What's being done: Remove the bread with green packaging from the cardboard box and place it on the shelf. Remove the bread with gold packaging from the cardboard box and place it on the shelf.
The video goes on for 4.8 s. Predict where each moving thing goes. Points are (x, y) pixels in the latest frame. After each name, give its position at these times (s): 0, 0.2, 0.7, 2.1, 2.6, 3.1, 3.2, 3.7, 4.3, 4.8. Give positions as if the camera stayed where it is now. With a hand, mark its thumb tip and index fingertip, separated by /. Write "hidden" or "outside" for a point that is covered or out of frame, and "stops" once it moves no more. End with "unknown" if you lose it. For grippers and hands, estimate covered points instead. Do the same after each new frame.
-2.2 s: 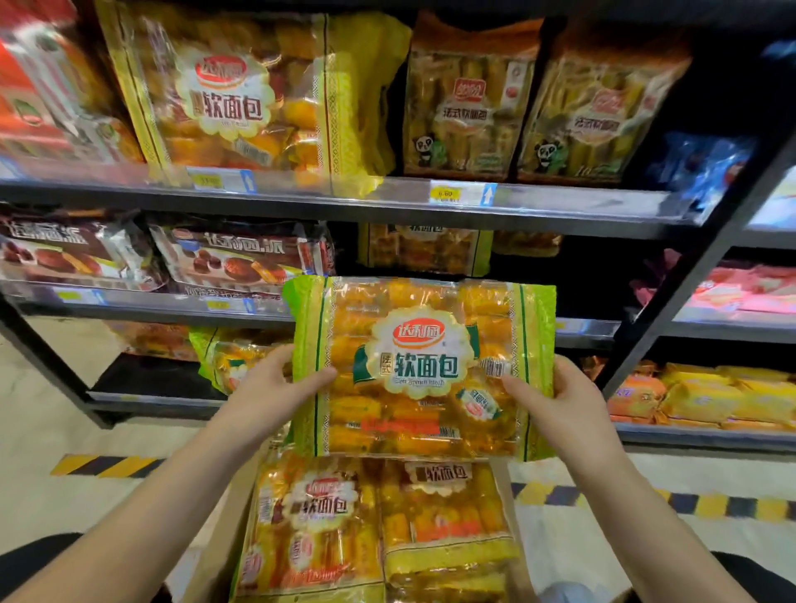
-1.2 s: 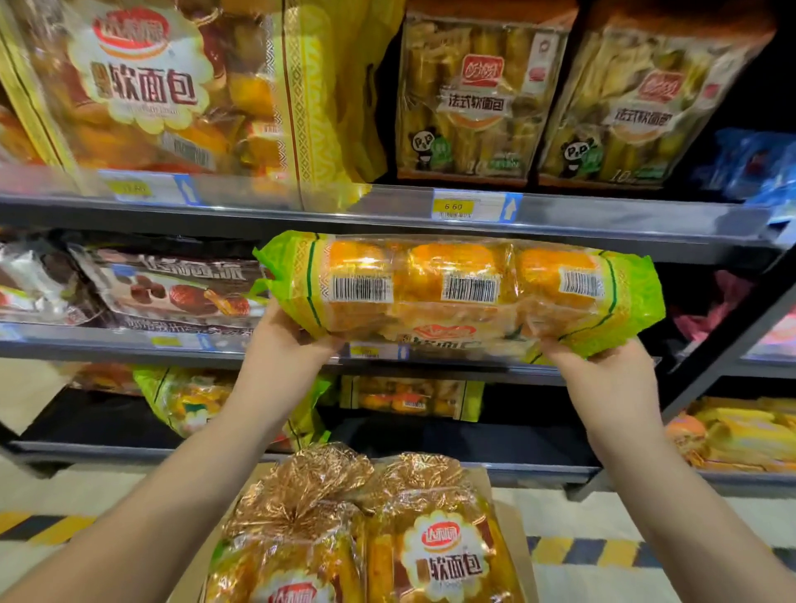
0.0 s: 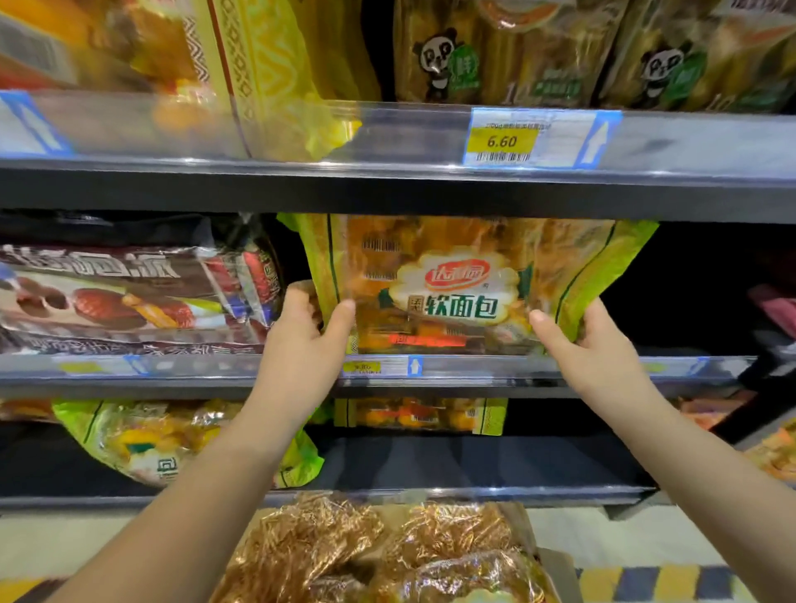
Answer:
green-edged bread pack: (458, 283) (452, 273) (432, 257) (432, 253) (445, 269) stops
gold tied-top bread bag: (298, 566) (298, 566) (298, 566) (298, 566) (298, 566) (298, 566) (298, 566) (298, 566) (298, 566) (312, 584)
left hand: (350, 296)/(333, 293) (359, 312)/(341, 283) (361, 302)/(318, 271) (372, 301)/(349, 309) (341, 370)/(300, 301) outside/(278, 559) outside outside outside outside
right hand: (532, 311)/(561, 331) (508, 312)/(543, 294) (498, 309)/(534, 268) (500, 309)/(518, 292) (521, 382)/(541, 310) outside outside outside outside outside

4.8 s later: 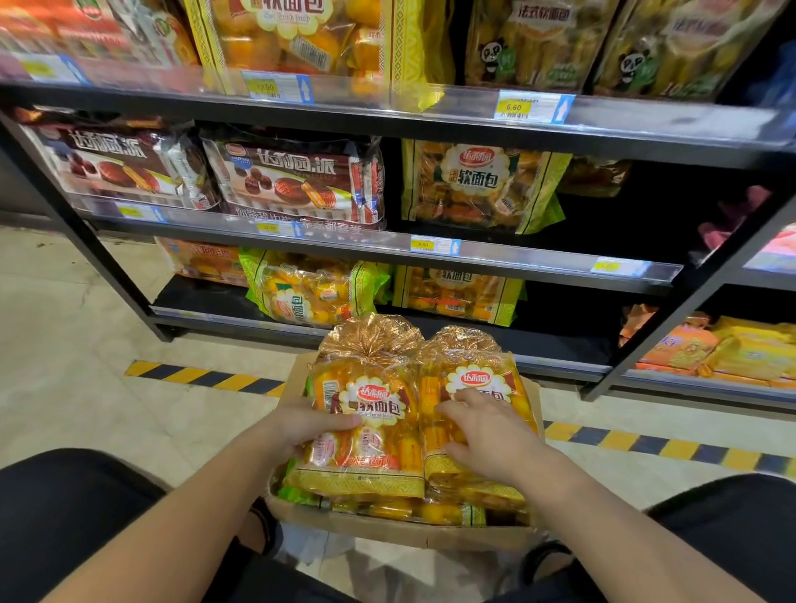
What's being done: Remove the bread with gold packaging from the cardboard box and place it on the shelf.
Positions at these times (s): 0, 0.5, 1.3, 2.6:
gold tied-top bread bag: (363, 416) (370, 382) (375, 376) (483, 239)
gold tied-top bread bag: (475, 410) (476, 408) (474, 406) (648, 258)
left hand: (372, 426)/(350, 417) (366, 390)/(360, 373) (382, 377)/(373, 361) (512, 241)/(489, 212)
right hand: (443, 444)/(437, 402) (492, 405)/(511, 374) (496, 422)/(505, 415) (689, 267)/(699, 237)

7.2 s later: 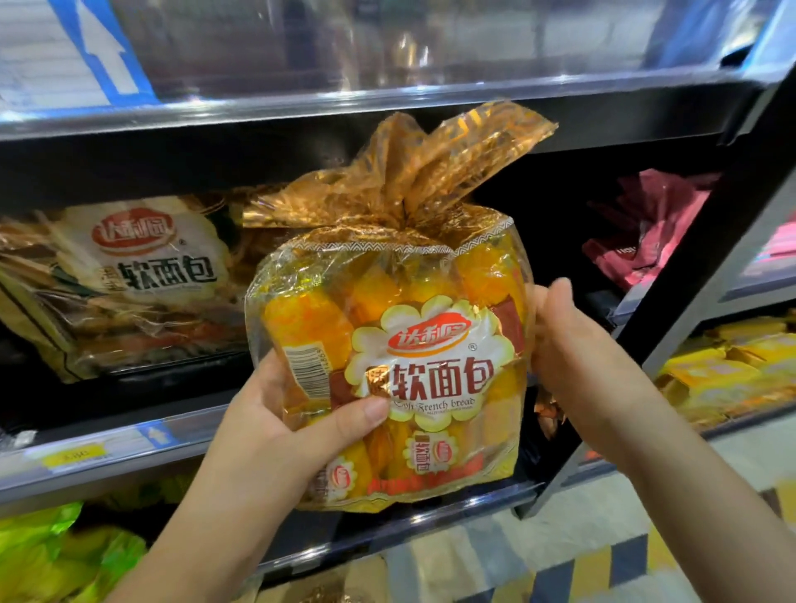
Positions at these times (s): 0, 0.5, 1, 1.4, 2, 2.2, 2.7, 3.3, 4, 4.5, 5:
gold tied-top bread bag: (404, 361) (448, 311) (486, 270) (455, 259) (441, 233) (438, 229) (429, 215) (435, 221) stops

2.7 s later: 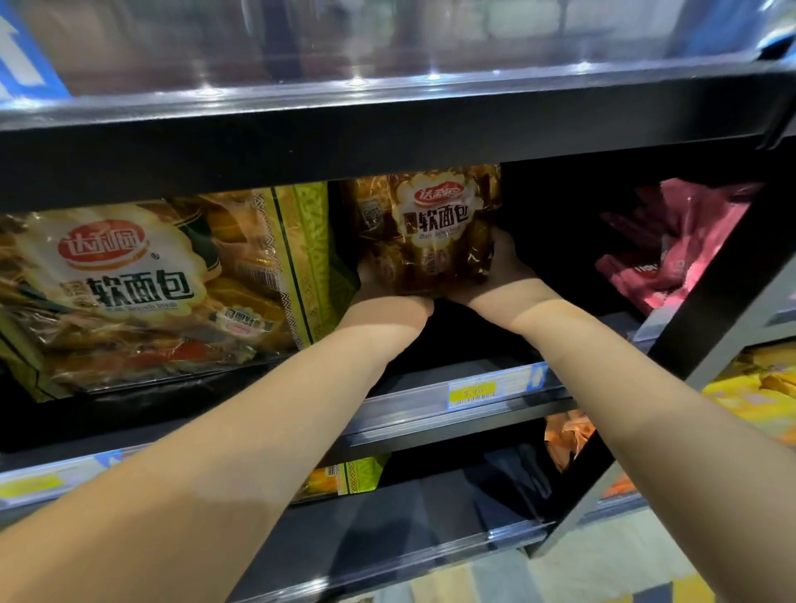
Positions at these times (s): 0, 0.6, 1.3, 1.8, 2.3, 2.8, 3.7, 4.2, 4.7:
gold tied-top bread bag: hidden outside outside outside outside outside outside outside (351, 542)
left hand: (429, 291)/(388, 283) (408, 357)/(372, 260) unknown
right hand: (428, 282)/(483, 218) (452, 363)/(492, 252) unknown

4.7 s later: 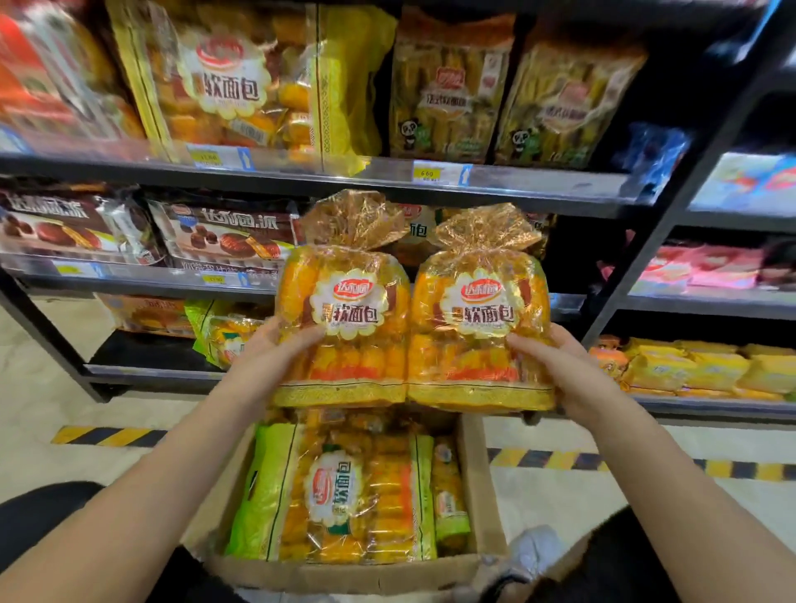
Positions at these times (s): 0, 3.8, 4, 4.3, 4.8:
gold tied-top bread bag: (342, 321) hidden hidden (524, 264) (569, 258)
gold tied-top bread bag: (480, 321) hidden (494, 244) stops

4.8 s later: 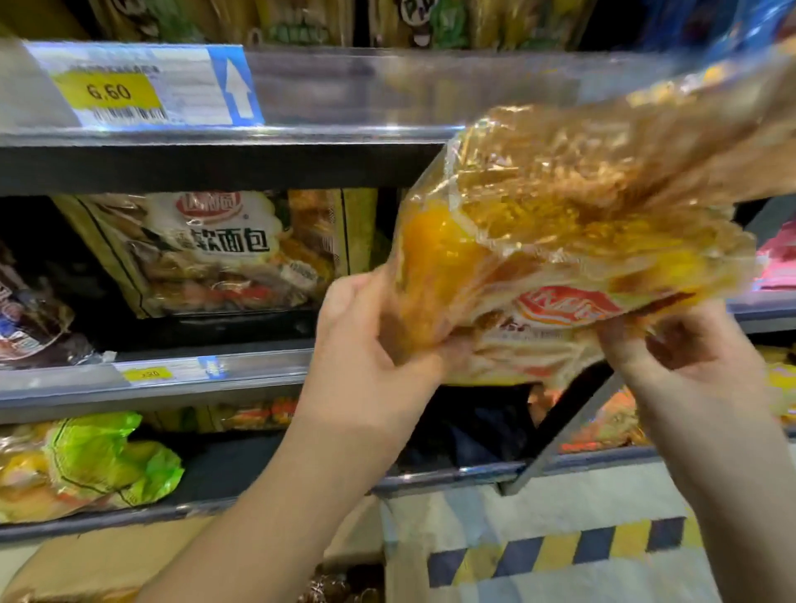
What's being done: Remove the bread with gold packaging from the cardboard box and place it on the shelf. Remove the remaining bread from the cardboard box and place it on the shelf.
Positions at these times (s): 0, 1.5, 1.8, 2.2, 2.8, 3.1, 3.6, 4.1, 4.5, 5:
gold tied-top bread bag: (560, 292) (494, 263) (493, 260) (492, 266) stops
left hand: (469, 341)/(438, 295) (420, 292)/(407, 288) (434, 310)/(425, 306) (434, 319)/(416, 297) (202, 543)/(200, 365) outside outside outside outside outside
right hand: (607, 318)/(608, 313) (551, 286)/(573, 263) (538, 288)/(563, 262) (527, 302)/(554, 271) (294, 572)/(395, 345) outside outside outside outside outside

